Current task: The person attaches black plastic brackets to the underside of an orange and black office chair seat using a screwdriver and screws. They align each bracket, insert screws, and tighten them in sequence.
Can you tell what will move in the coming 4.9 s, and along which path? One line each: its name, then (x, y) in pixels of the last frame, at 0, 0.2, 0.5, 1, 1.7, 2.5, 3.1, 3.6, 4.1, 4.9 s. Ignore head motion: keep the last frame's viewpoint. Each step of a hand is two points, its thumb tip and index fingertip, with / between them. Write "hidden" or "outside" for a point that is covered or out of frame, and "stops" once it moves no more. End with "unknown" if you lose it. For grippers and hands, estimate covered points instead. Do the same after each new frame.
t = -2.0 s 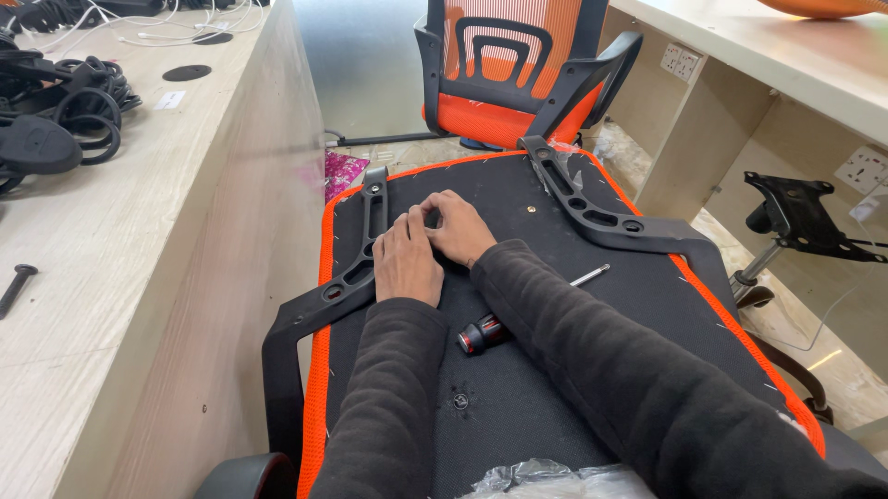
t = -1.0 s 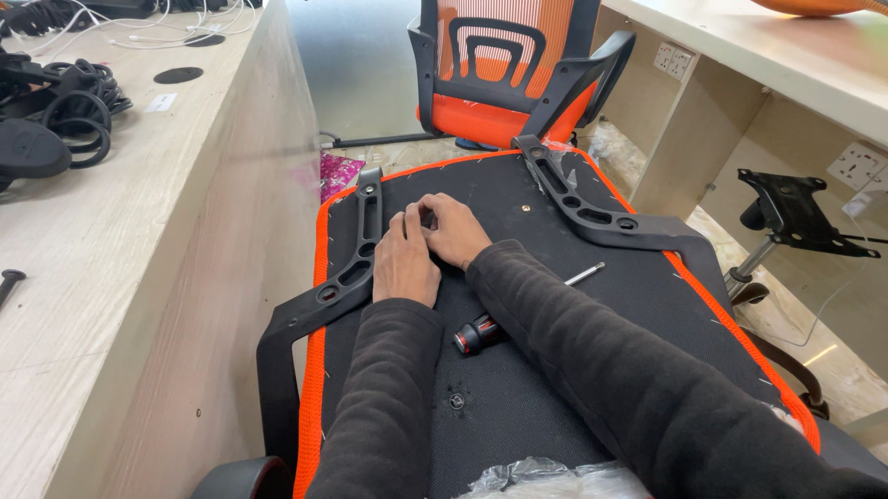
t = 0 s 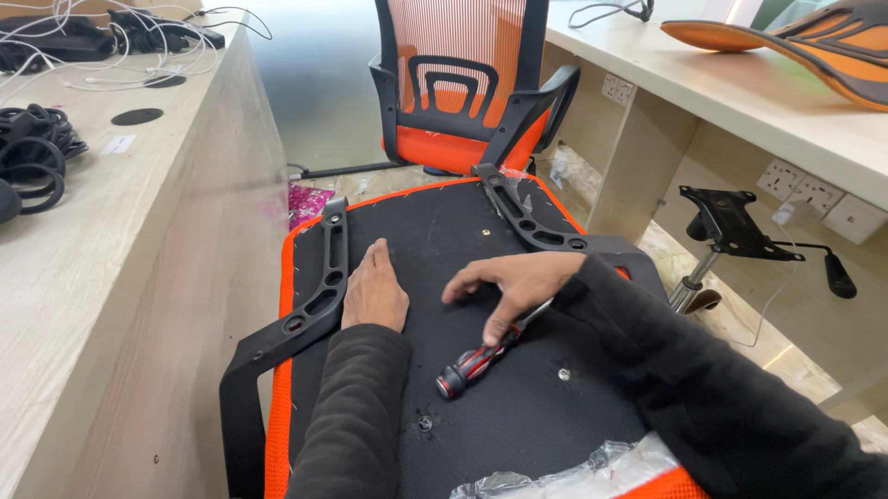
red and black screwdriver: (493, 352) (499, 357) (503, 353) (457, 221) (358, 176) (353, 172) (364, 167) stops
left hand: (384, 277)/(377, 241) (384, 275)/(377, 241) (384, 278)/(376, 241) (381, 261)/(382, 231) (387, 249)/(387, 247) (390, 249)/(386, 238) (393, 240)/(386, 238) (396, 243)/(385, 243) (393, 244)/(386, 239) (388, 239)/(384, 240)
right hand: (494, 343)/(451, 304) (524, 358)/(499, 329) (538, 332)/(537, 322) (486, 240)/(492, 251) (381, 222)/(374, 222) (375, 210)/(366, 209) (376, 207)/(368, 204) (377, 206)/(369, 201) (380, 207)/(371, 203) (371, 212)/(373, 212)

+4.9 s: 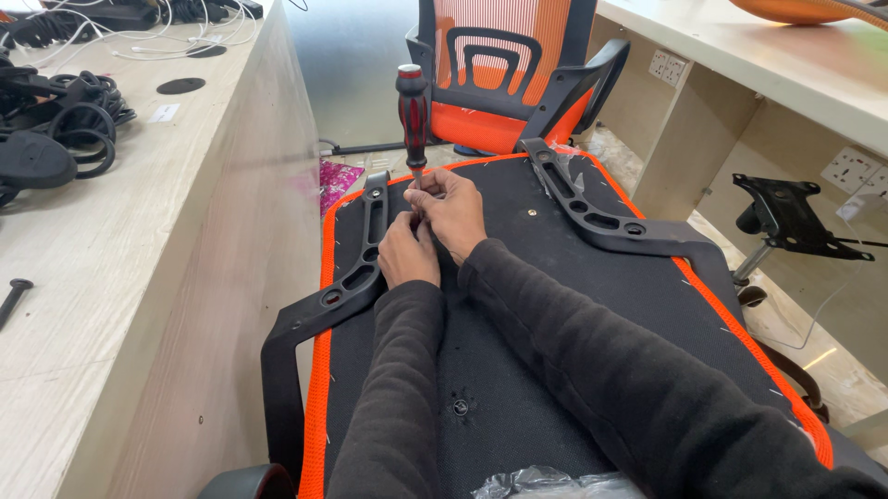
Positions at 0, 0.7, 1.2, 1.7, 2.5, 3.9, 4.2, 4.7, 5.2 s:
red and black screwdriver: (415, 141) (400, 148) (391, 153) (386, 155) (403, 148) (400, 152) (405, 153) stops

